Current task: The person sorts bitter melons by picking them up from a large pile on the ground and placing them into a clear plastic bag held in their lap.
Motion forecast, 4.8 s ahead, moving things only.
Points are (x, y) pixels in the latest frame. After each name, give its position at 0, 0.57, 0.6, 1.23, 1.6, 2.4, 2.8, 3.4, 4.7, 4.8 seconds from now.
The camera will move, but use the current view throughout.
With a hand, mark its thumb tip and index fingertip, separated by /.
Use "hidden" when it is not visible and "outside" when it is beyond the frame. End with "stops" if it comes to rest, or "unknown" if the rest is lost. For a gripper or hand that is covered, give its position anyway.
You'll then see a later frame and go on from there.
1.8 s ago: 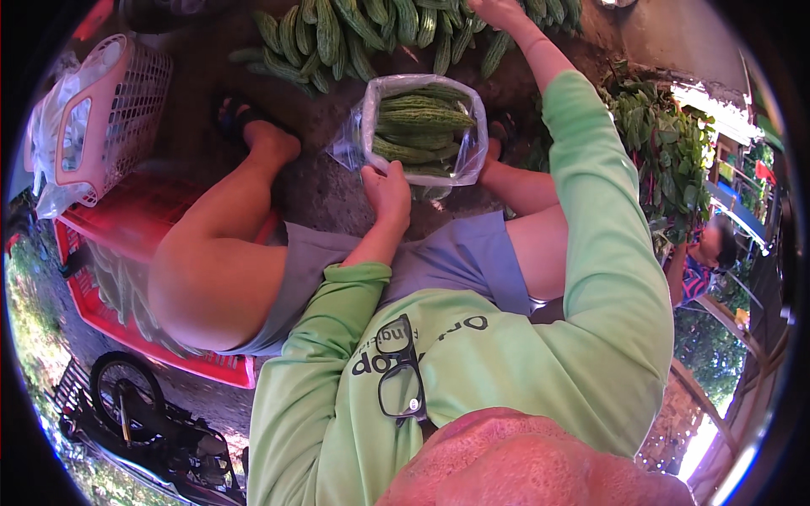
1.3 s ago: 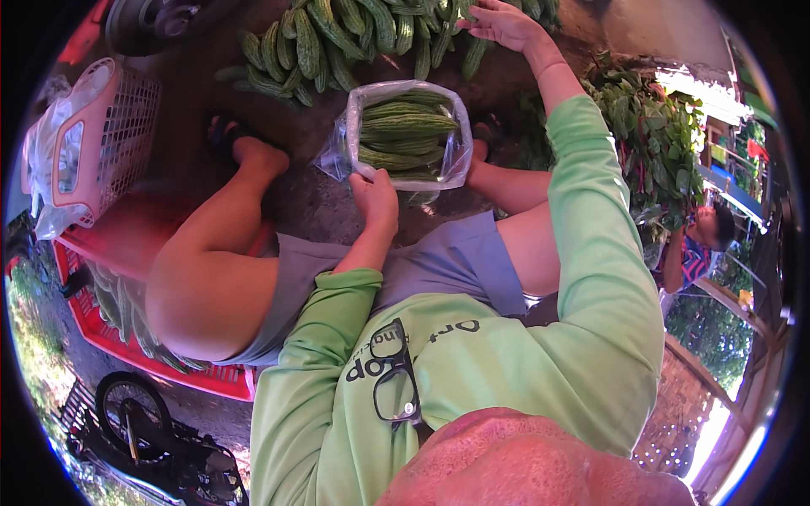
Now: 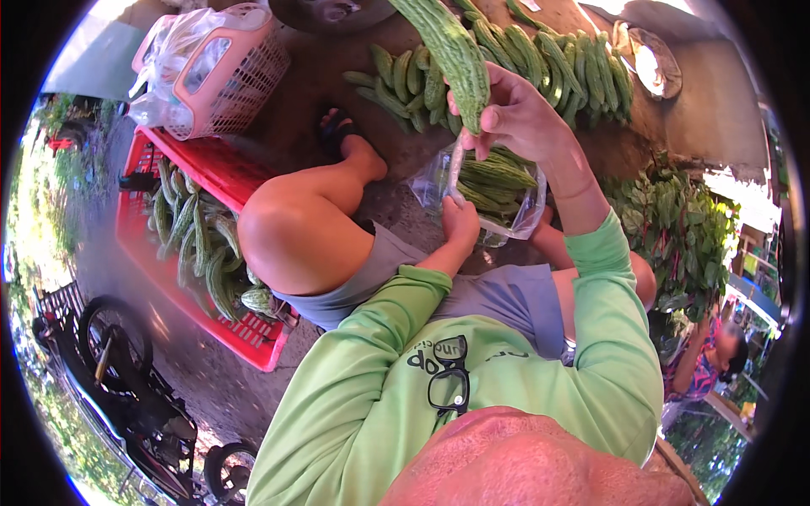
clear plastic bag of bitter melons: (487, 192) (465, 195) (460, 196) (496, 182) (494, 180) (486, 188) stops
long pale green bitter melon: (449, 51) (274, 93) (253, 108) (224, 228) (224, 228) hidden hidden hidden hidden hidden
left hand: (469, 204)/(462, 203) (473, 203)/(465, 201) (472, 203)/(466, 200) (473, 202)/(466, 198) (480, 199)/(455, 185) (516, 270)/(534, 255) (491, 244)/(503, 232) (501, 273)/(522, 250) (480, 277)/(501, 251) (481, 273)/(503, 250)
right hand: (487, 116)/(454, 85) (305, 135)/(297, 120) (286, 146)/(279, 130) (422, 133)/(419, 116) (619, 204)/(627, 197) (565, 202)/(569, 206) (562, 191)/(569, 195) stops

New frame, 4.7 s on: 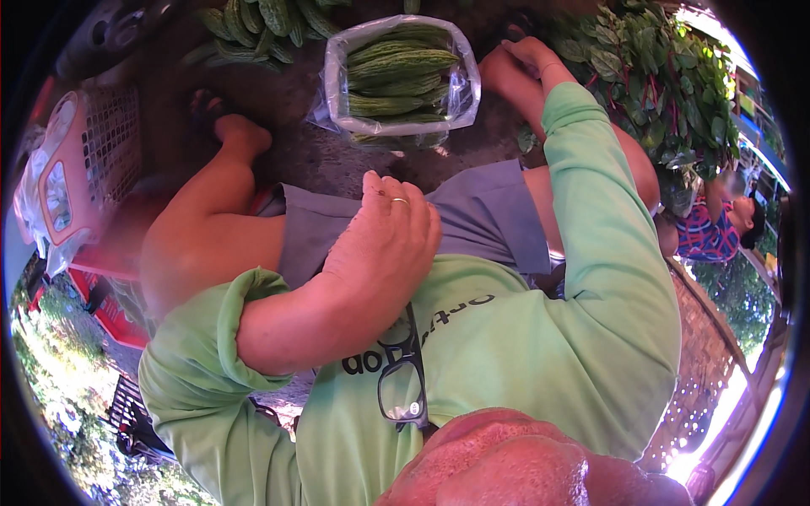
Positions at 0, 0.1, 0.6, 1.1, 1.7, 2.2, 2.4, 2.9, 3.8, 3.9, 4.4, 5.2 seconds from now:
ridged green bitter melon: hidden hidden hidden hidden (389, 34) (399, 65) stops
left hand: (395, 244)/(412, 197) (393, 240)/(413, 197) (396, 208)/(402, 147) (377, 189)/(361, 117) (394, 266)/(408, 209) (386, 266)/(403, 213) (396, 273)/(412, 211) (396, 230)/(400, 160) (391, 247)/(402, 193) (398, 245)/(410, 188) (360, 233)/(356, 178) (347, 236)/(332, 165)
right hand: (500, 41)/(517, 51) (504, 42)/(521, 53) (480, 6)/(495, 4) (265, 15)/(299, 5) (406, 40)/(405, 21) (437, 91)/(427, 75) (412, 61)/(414, 54) outside outside outside (151, 156)/(145, 139) outside

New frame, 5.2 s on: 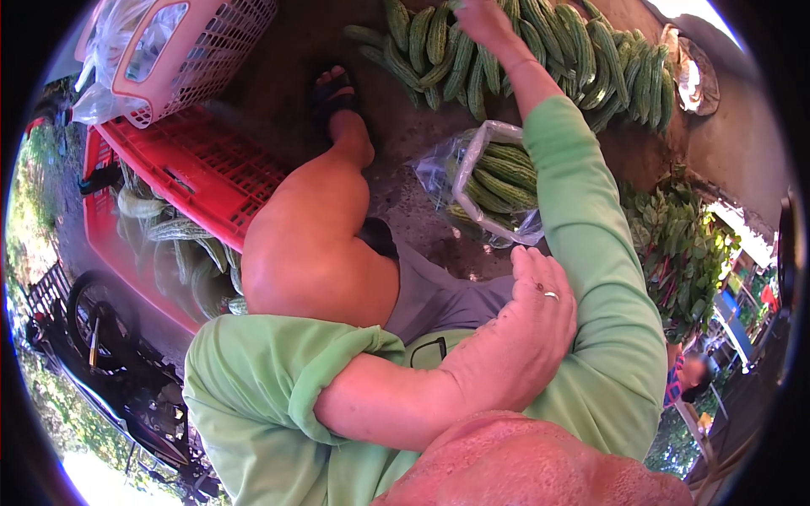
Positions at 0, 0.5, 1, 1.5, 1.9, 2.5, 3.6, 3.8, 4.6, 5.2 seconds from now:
long curved bitter melon: (453, 6) (219, 52) hidden hidden hidden hidden (157, 292) stops
dark green bitter melon: (605, 114) (605, 114) (605, 114) (605, 114) (605, 114) (605, 114) (605, 114) (605, 114) (602, 140) (620, 173)
left hand: (536, 328)/(549, 280) (538, 319)/(552, 276) (508, 323)/(536, 283) (490, 345)/(507, 311) (485, 339)/(508, 305) (492, 331)/(512, 305) (519, 326)/(541, 295) (523, 322)/(547, 290) (494, 264)/(511, 235) (516, 128)/(512, 107)
right hand: outside (318, 54)/(278, 68) (477, 71)/(490, 65) (498, 68)/(498, 68) (548, 167)/(540, 146) (540, 164)/(534, 147) (635, 91)/(634, 88) (657, 104)/(661, 100) (590, 129)/(600, 128) (602, 165)/(608, 143)

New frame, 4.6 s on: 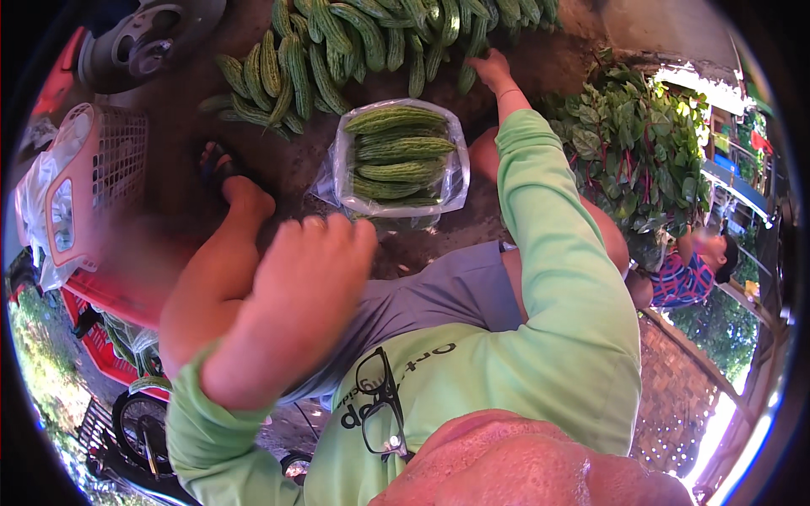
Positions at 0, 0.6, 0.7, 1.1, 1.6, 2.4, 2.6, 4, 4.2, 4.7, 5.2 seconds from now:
clear plastic bag of bitter melons: (397, 161) (384, 164) (380, 163) (389, 165) (383, 174) (379, 164) (369, 166) (367, 156) stops
dark green bitter melon: (471, 66) (463, 85) (451, 78) (403, 75) (366, 111) (354, 132) (347, 136) (382, 124) (382, 124) hidden hidden
left hand: (346, 273)/(353, 234) (370, 109)/(360, 90) (378, 113)/(368, 93) (393, 121)/(381, 101) (380, 122)/(375, 111) (355, 111)/(344, 100) (328, 128)/(314, 122) (319, 150)/(310, 157) (304, 156)/(302, 162) (432, 163)/(428, 127) (425, 173)/(422, 135)
right hand: (462, 61)/(474, 54) (462, 93)/(460, 66) (459, 87)/(456, 61) (405, 90)/(400, 58) (387, 117)/(371, 94) (374, 124)/(372, 120) (376, 128)/(375, 120) (434, 109)/(432, 95) (430, 102)/(430, 77) (435, 109)/(425, 100) (435, 115)/(424, 105)

